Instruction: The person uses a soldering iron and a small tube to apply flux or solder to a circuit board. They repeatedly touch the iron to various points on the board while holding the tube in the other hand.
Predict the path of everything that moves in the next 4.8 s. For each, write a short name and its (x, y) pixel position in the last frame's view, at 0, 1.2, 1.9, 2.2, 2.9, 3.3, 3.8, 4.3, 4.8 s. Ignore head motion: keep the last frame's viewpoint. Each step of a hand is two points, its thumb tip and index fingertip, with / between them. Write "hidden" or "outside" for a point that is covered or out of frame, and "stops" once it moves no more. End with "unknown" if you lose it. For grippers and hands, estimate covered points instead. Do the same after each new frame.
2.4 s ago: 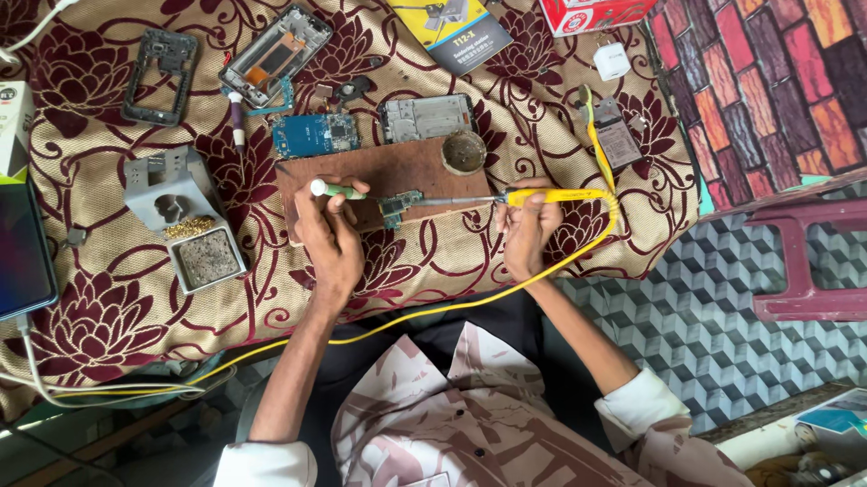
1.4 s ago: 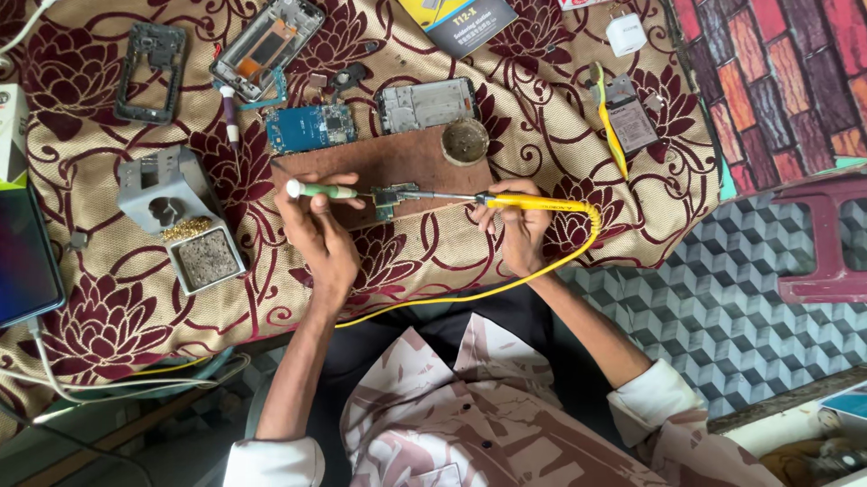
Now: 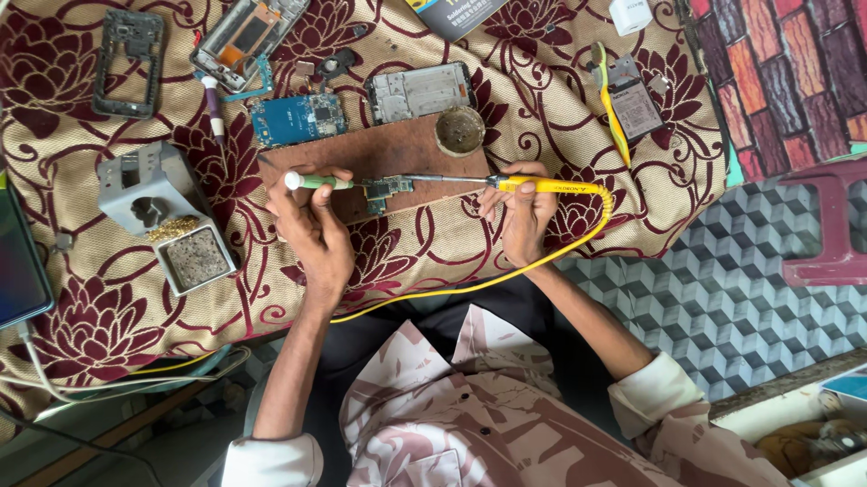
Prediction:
yellow soldering iron: (513, 184) (515, 180) (513, 180) (511, 181) (489, 153) (437, 95) (417, 103) (461, 133) (571, 124)
green screwdriver with white cap: (320, 181) (322, 180) (324, 180) (325, 179) (333, 170) (334, 160) stops
left hand: (319, 182)/(313, 167) (321, 181)/(311, 165) (328, 179)/(317, 163) (327, 179)/(318, 165) (334, 174)/(327, 159) (337, 171)/(332, 164) (337, 157)/(332, 142) (334, 158)/(330, 143) (334, 159)/(326, 147)
right hand: (527, 179)/(508, 174) (534, 176)/(510, 172) (525, 176)/(502, 170) (521, 173)/(502, 170) (476, 143)/(489, 161) (410, 112)/(439, 122) (398, 128)/(409, 100) (435, 142)/(456, 143) (579, 113)/(576, 123)

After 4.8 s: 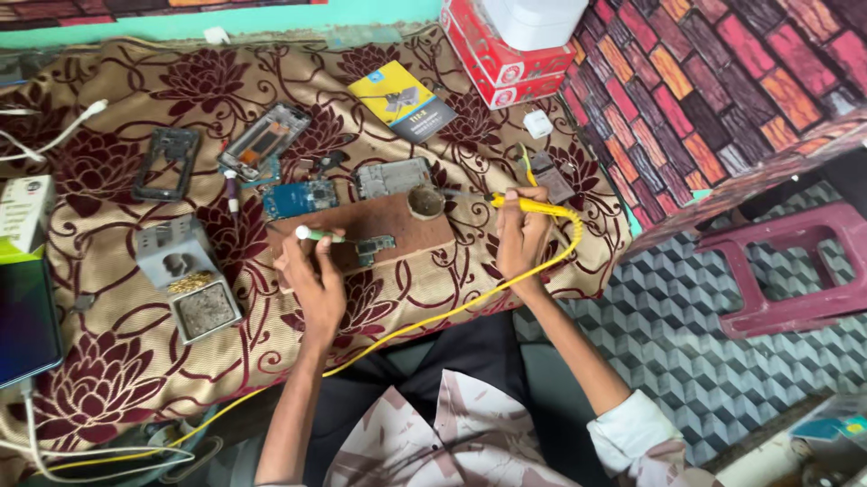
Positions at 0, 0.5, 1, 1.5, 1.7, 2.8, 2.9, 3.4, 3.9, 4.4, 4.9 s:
yellow soldering iron: (505, 202) (482, 207) (504, 229) (473, 238) (473, 232) (462, 235) (460, 237) (462, 241) (459, 247) stops
green screwdriver with white cap: (322, 235) (320, 234) (320, 238) (311, 240) (315, 247) (297, 246) (295, 249) (303, 253) stops
left hand: (324, 236)/(318, 227) (319, 232)/(315, 225) (320, 235)/(320, 230) (311, 234)/(311, 230) (317, 239)/(316, 233) (296, 244)/(292, 238) (296, 249)/(286, 240) (307, 252)/(295, 250) (299, 257)/(288, 248) (310, 258)/(298, 252) (306, 255)/(294, 250)
right hand: (509, 193)/(509, 201) (482, 203)/(485, 209) (525, 224)/(510, 227) (484, 241)/(478, 233) (488, 232)/(477, 225) (478, 228)/(463, 226) (475, 229)/(462, 226) (473, 235)/(462, 233) (469, 242)/(458, 242) (465, 239)/(456, 239) (462, 242)/(452, 243)

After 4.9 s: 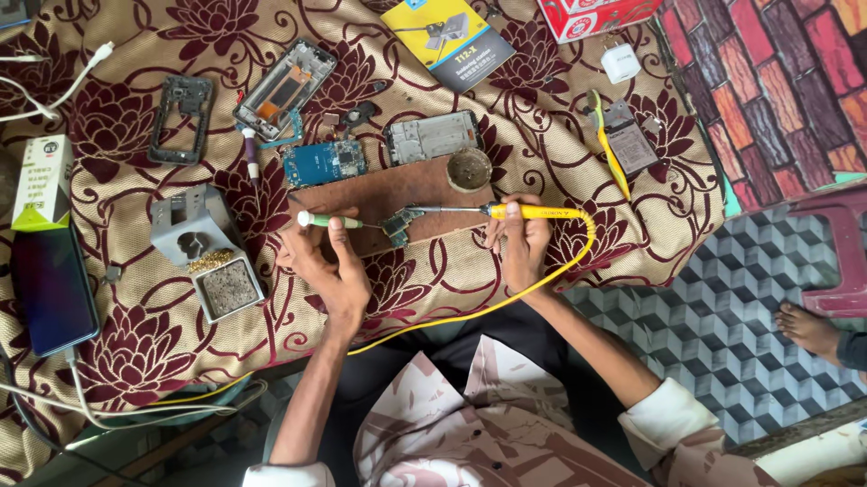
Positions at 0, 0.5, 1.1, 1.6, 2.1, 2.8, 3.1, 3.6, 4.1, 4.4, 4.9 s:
yellow soldering iron: (505, 211) (507, 211) (505, 221) (508, 222) (498, 230) (568, 178) (557, 173) (549, 179) (511, 210) (512, 205) (521, 215)
left hand: (336, 221)/(323, 214) (332, 218)/(322, 206) (333, 220)/(327, 209) (337, 217)/(333, 204) (342, 216)/(337, 204) (339, 212)/(337, 203) (331, 215)/(323, 208) stops
right hand: (512, 206)/(501, 205) (519, 205)/(504, 202) (521, 217)/(506, 212) (524, 216)/(510, 211) (503, 224)/(504, 219) (579, 166)/(573, 173) (562, 166)/(560, 171) (564, 169)/(558, 172) (524, 203)/(511, 200) (527, 199)/(513, 198) (540, 208)/(523, 206)

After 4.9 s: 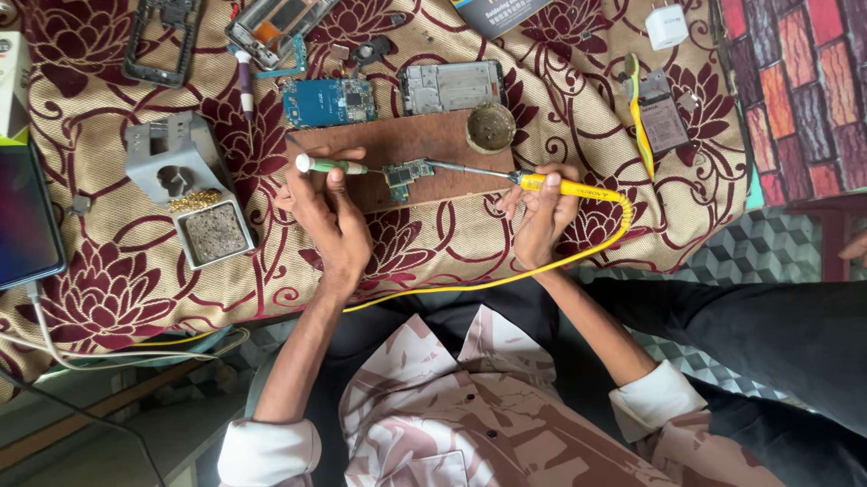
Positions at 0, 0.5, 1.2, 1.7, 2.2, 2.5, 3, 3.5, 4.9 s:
yellow soldering iron: (535, 183) (526, 183) (523, 185) (537, 187) (548, 186) (546, 186) (543, 187) (543, 182) (567, 149)
right hand: (558, 178)/(538, 173) (544, 178)/(526, 175) (540, 177)/(523, 176) (559, 180)/(544, 179) (569, 177)/(554, 178) (566, 177)/(551, 178) (563, 176)/(546, 178) (562, 174)/(546, 175) (577, 143)/(566, 143)

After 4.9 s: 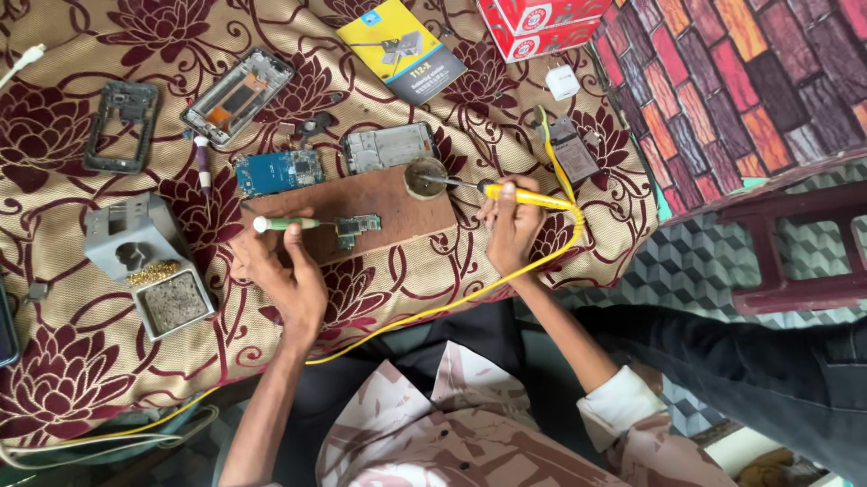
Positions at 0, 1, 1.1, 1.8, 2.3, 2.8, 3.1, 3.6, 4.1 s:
yellow soldering iron: (499, 192) (476, 223) (477, 223) (473, 224) (461, 226) (457, 236) (463, 235) (474, 223) (473, 221)
green screwdriver with white cap: (287, 223) (287, 223) (283, 222) (284, 223) (302, 231) (319, 219) (312, 223) (316, 218) (296, 238)
left hand: (293, 223)/(281, 216) (291, 222)/(278, 213) (286, 222)/(277, 214) (284, 224)/(275, 215) (306, 233)/(296, 221) (320, 224)/(316, 211) (318, 220)/(310, 215) (318, 218)/(317, 210) (300, 236)/(294, 228)
right hand: (506, 185)/(498, 186) (486, 209)/(475, 212) (488, 212)/(476, 214) (485, 218)/(476, 217) (473, 225)/(462, 218) (473, 228)/(459, 227) (478, 224)/(465, 223) (489, 212)/(474, 215) (492, 213)/(477, 214)

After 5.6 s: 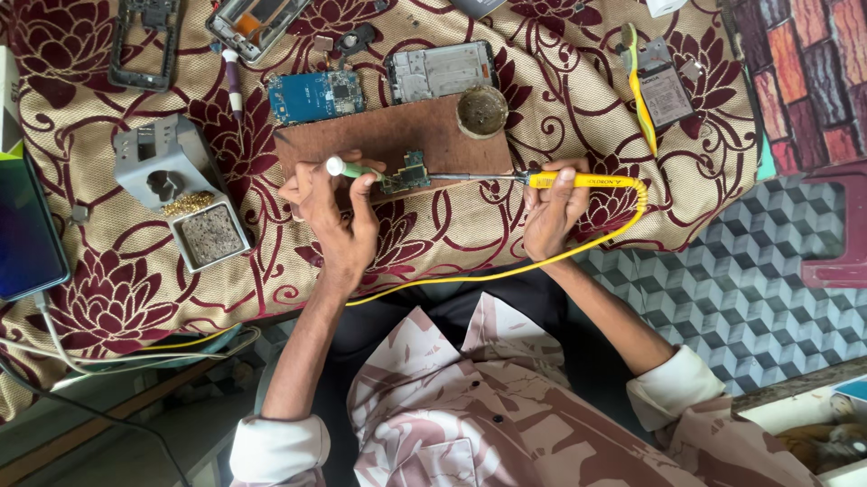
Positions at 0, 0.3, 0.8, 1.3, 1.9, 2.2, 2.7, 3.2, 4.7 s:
yellow soldering iron: (545, 180) (548, 178) (543, 181) (517, 180) (517, 178) (512, 174) (517, 174) (500, 134) (485, 139)
left hand: (367, 172)/(357, 162) (371, 171)/(363, 161) (376, 168)/(368, 161) stops
right hand: (571, 172)/(551, 171) (575, 170)/(554, 169) (567, 176)/(548, 171) (523, 169)/(521, 170) (525, 164)/(523, 163) (521, 159)/(521, 158) (527, 160)/(525, 159) (486, 122)/(507, 138) (449, 132)/(477, 155)

